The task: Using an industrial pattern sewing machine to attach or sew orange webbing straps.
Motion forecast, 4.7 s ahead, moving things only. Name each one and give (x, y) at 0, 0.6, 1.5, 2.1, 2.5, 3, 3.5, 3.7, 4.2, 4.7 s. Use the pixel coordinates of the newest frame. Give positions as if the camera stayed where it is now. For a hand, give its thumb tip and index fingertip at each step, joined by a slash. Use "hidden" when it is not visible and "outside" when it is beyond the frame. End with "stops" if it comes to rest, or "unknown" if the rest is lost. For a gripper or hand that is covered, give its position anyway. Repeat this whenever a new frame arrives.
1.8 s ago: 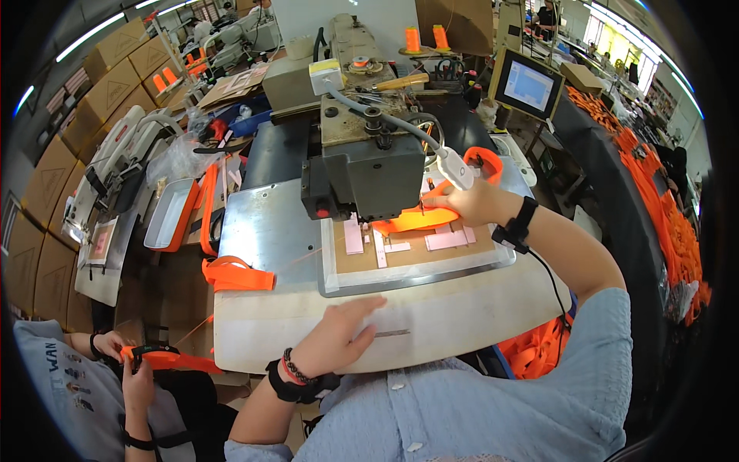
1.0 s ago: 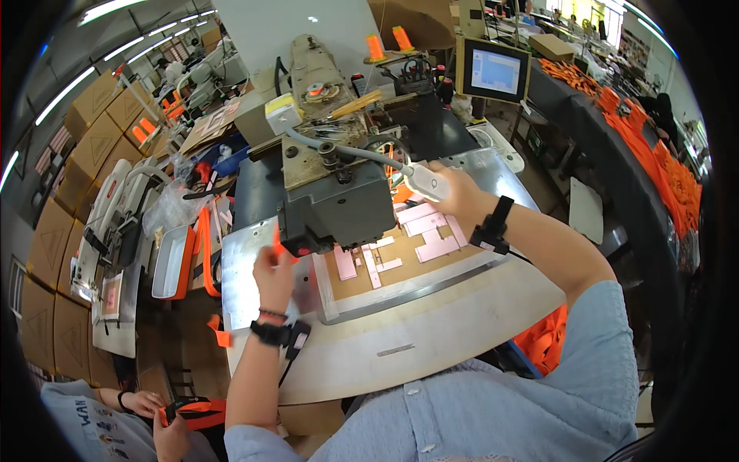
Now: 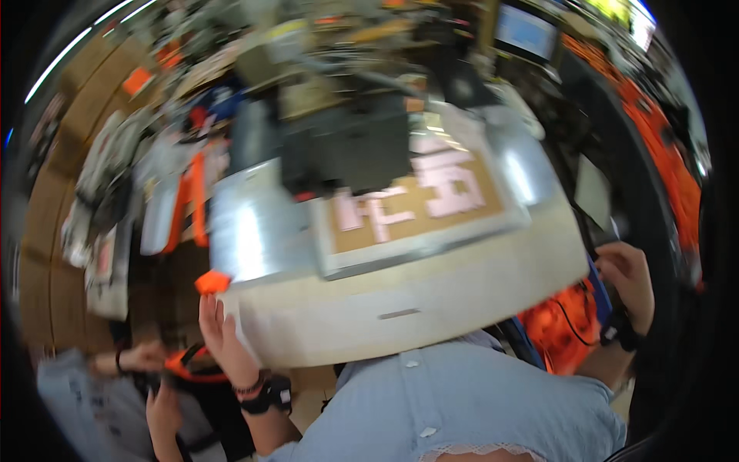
orange webbing strap: hidden (551, 304) (622, 280) (340, 329) (366, 270) (349, 209) (395, 292) (411, 276) (478, 226) (447, 272)
left hand: (225, 316)/(209, 300) (340, 299)/(349, 278) (485, 263)/(510, 205) (253, 283)/(305, 282) (337, 294)/(351, 193) (207, 309)/(200, 275) (293, 318)/(305, 282) (420, 302)/(421, 234) (437, 242)/(457, 217) (447, 324)/(451, 279)
right hand: (599, 268)/(595, 253) (551, 304)/(554, 308) unknown

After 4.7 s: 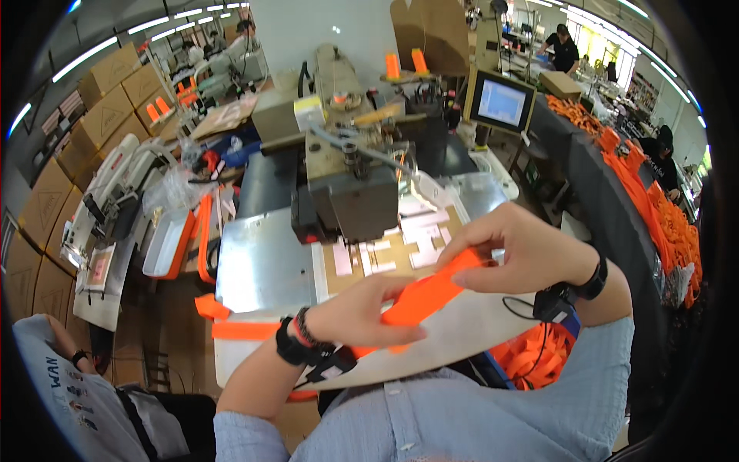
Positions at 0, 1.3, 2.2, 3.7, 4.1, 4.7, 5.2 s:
orange webbing strap: (421, 297) (452, 299) (400, 259) (424, 278) (452, 275) (403, 253) (382, 261)
left hand: (422, 341)/(427, 308) (423, 316)/(438, 296) (401, 310)/(390, 271) (359, 285)/(375, 264) (364, 286)/(378, 263) (361, 295)/(377, 266) (360, 299)/(376, 273)
right hand: (463, 279)/(448, 270) (472, 284)/(475, 277) (397, 257)/(404, 251) (460, 278)/(446, 271) (392, 342)/(381, 328) (423, 251)/(421, 251) (392, 266)/(402, 260)

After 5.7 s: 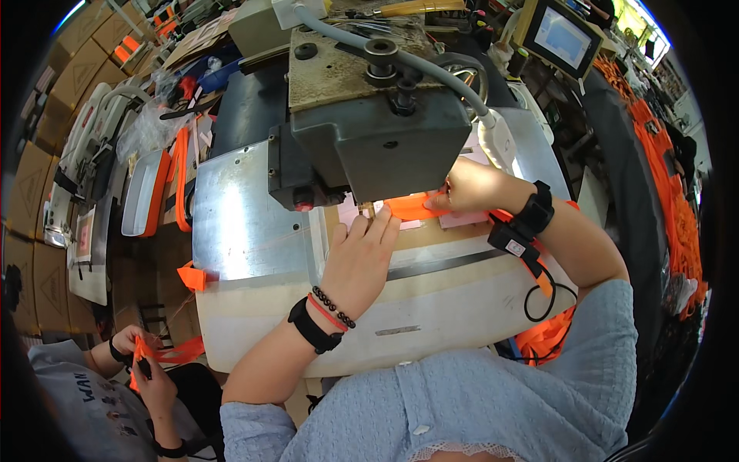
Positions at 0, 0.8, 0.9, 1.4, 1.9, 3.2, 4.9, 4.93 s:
orange webbing strap: (413, 207) (415, 208) (415, 209) (439, 205) (471, 192) (445, 202) (491, 188) (491, 187)
left hand: (377, 250)/(389, 223) (371, 258)/(391, 216) (371, 257)/(391, 214) (366, 251)/(381, 211) (368, 249)/(386, 209) (378, 248)/(390, 214) (378, 266)/(389, 231) (378, 265)/(388, 229)
right hand: (428, 206)/(441, 203) (423, 207)/(433, 202) (422, 208)/(432, 203) (453, 220)/(448, 203) (566, 123)/(559, 95) (460, 237)/(466, 215) (399, 214)/(421, 207) (399, 214)/(420, 207)

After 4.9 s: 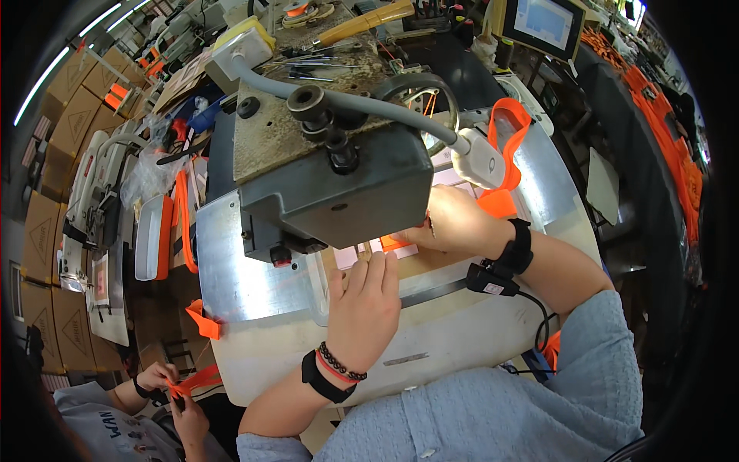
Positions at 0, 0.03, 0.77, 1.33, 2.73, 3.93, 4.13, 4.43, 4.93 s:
orange webbing strap: (491, 199) (491, 198) (414, 230) (439, 225) (406, 236) (413, 233) (440, 221) (473, 206) (473, 194)
left hand: (382, 295)/(388, 259) (381, 294)/(388, 257) (372, 278)/(381, 240) (375, 276)/(382, 240) (374, 279)/(379, 245) (407, 281)/(396, 242) (411, 280)/(398, 241) (423, 277)/(412, 232) (429, 281)/(411, 249)
right hand: (398, 240)/(420, 229) (397, 239)/(420, 229) (412, 253)/(415, 222) (467, 219)/(461, 208) (437, 251)/(436, 243) (439, 246)/(430, 241) (487, 227)/(481, 228) (553, 169)/(558, 175) (410, 228)/(416, 222)

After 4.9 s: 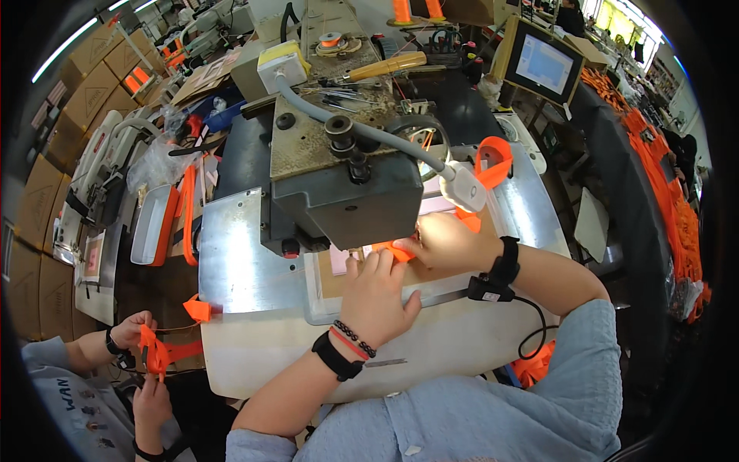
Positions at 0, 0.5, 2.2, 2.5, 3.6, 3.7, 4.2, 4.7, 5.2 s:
left hand: (414, 294)/(401, 263) (400, 304)/(395, 264) (385, 306)/(391, 264) (355, 300)/(374, 268) (363, 297)/(378, 253) (363, 297)/(378, 254) (360, 297)/(367, 254) (368, 297)/(375, 256) (363, 297)/(375, 257)
right hand: (402, 244)/(408, 240) (400, 245)/(404, 238) (404, 246)/(405, 241) (399, 246)/(400, 242) (396, 245)/(395, 239) (405, 254)/(398, 246) (414, 262)/(399, 248) (413, 264)/(397, 252) (409, 264)/(394, 252)

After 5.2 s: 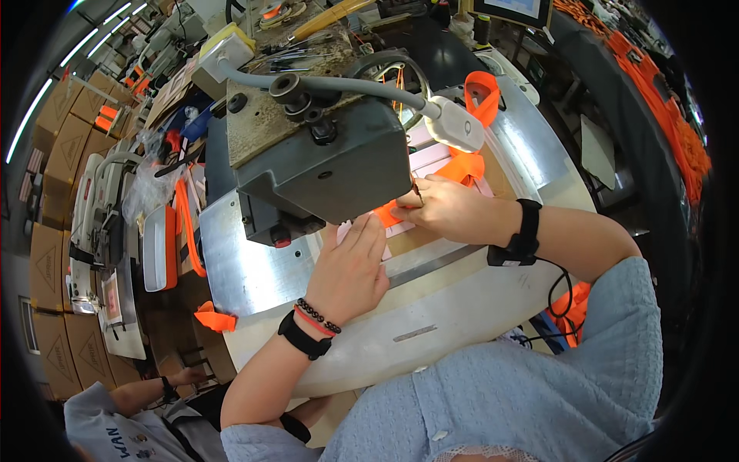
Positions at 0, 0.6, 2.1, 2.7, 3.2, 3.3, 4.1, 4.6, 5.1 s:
orange webbing strap: (456, 171) (450, 159) (405, 311) (233, 288) (232, 298) stops
orange webbing strap: hidden hidden hidden hidden hidden hidden (609, 263) hidden (576, 241)
left hand: (377, 269)/(381, 225) (372, 263)/(373, 216) (363, 273)/(382, 274) (225, 313)/(196, 281) (339, 313)/(344, 295) (356, 306)/(364, 280) (365, 338)/(379, 318) (493, 350)/(525, 327) (569, 245)/(550, 208)
right hand: (418, 224)/(399, 215) (418, 209)/(395, 205) (416, 309)/(397, 292) (580, 261)/(550, 233) (620, 301)/(619, 300) (590, 301)/(593, 297) (616, 263)/(623, 252) unknown

